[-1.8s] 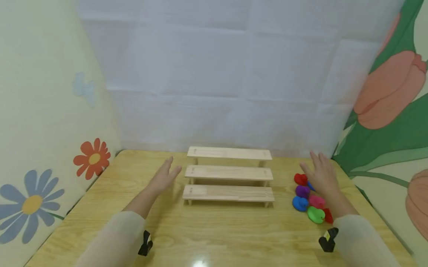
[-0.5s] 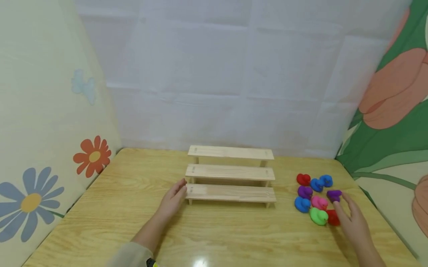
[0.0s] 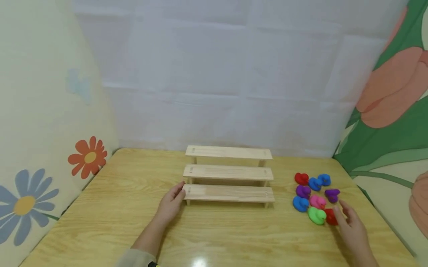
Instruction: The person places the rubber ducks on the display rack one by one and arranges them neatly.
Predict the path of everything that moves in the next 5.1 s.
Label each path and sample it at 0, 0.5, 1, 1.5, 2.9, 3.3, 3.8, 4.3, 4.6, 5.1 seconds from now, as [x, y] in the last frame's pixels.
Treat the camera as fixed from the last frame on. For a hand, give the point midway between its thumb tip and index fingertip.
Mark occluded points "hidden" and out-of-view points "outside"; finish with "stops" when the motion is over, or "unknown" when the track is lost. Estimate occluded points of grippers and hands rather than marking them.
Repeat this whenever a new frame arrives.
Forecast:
red rubber duck: [330, 217] [331, 215] [331, 215] [333, 214] [325, 199] [316, 191] [304, 181] [288, 174] [281, 168] [269, 159]
right hand: [322, 200] [317, 206] [315, 207] [317, 207] [310, 194] [302, 185] [289, 178] [275, 169] [268, 163] [255, 155]

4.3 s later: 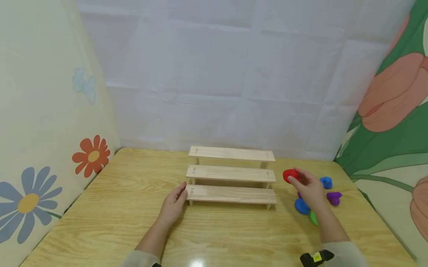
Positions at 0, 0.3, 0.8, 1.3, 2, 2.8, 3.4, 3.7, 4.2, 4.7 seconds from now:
red rubber duck: [291, 176] [284, 170] [272, 161] [260, 158] [243, 153] [225, 151] [218, 151] [214, 151] [211, 150] [210, 150]
right hand: [277, 170] [271, 165] [258, 157] [246, 154] [229, 149] [209, 147] [202, 148] [200, 147] [196, 146] [195, 145]

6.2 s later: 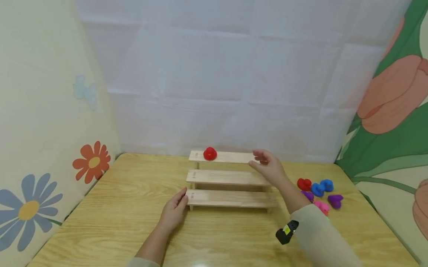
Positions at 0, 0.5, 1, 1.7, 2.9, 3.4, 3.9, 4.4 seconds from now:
right hand: [237, 156] [260, 164] [285, 176] [305, 190] [306, 214] [305, 217] [304, 218] [305, 213]

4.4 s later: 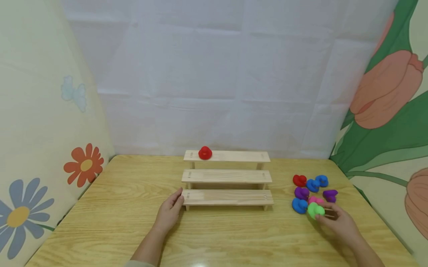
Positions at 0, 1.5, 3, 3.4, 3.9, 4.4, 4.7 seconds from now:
green rubber duck: [316, 211] [290, 179] [249, 155] [239, 153] [233, 154] stops
right hand: [301, 209] [275, 176] [235, 152] [225, 150] [218, 150] stops

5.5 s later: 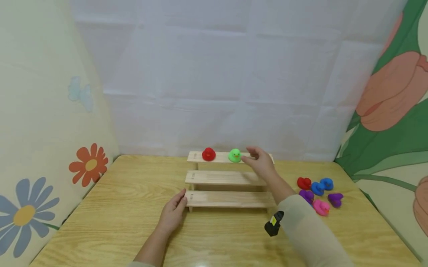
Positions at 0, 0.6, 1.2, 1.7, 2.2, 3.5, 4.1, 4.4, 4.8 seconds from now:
right hand: [230, 152] [238, 154] [252, 158] [266, 167] [278, 174] [291, 194] [290, 201] [290, 203] [290, 204]

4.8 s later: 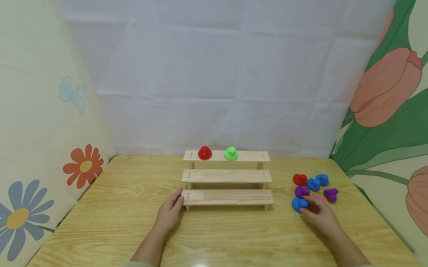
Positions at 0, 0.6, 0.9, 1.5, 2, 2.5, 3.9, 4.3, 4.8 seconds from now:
blue rubber duck: [300, 205] [299, 205] [298, 205] [296, 205] [294, 202] [292, 195] [272, 164] [265, 159] [258, 153]
right hand: [286, 201] [285, 200] [284, 200] [281, 201] [280, 197] [278, 190] [260, 160] [251, 155] [244, 150]

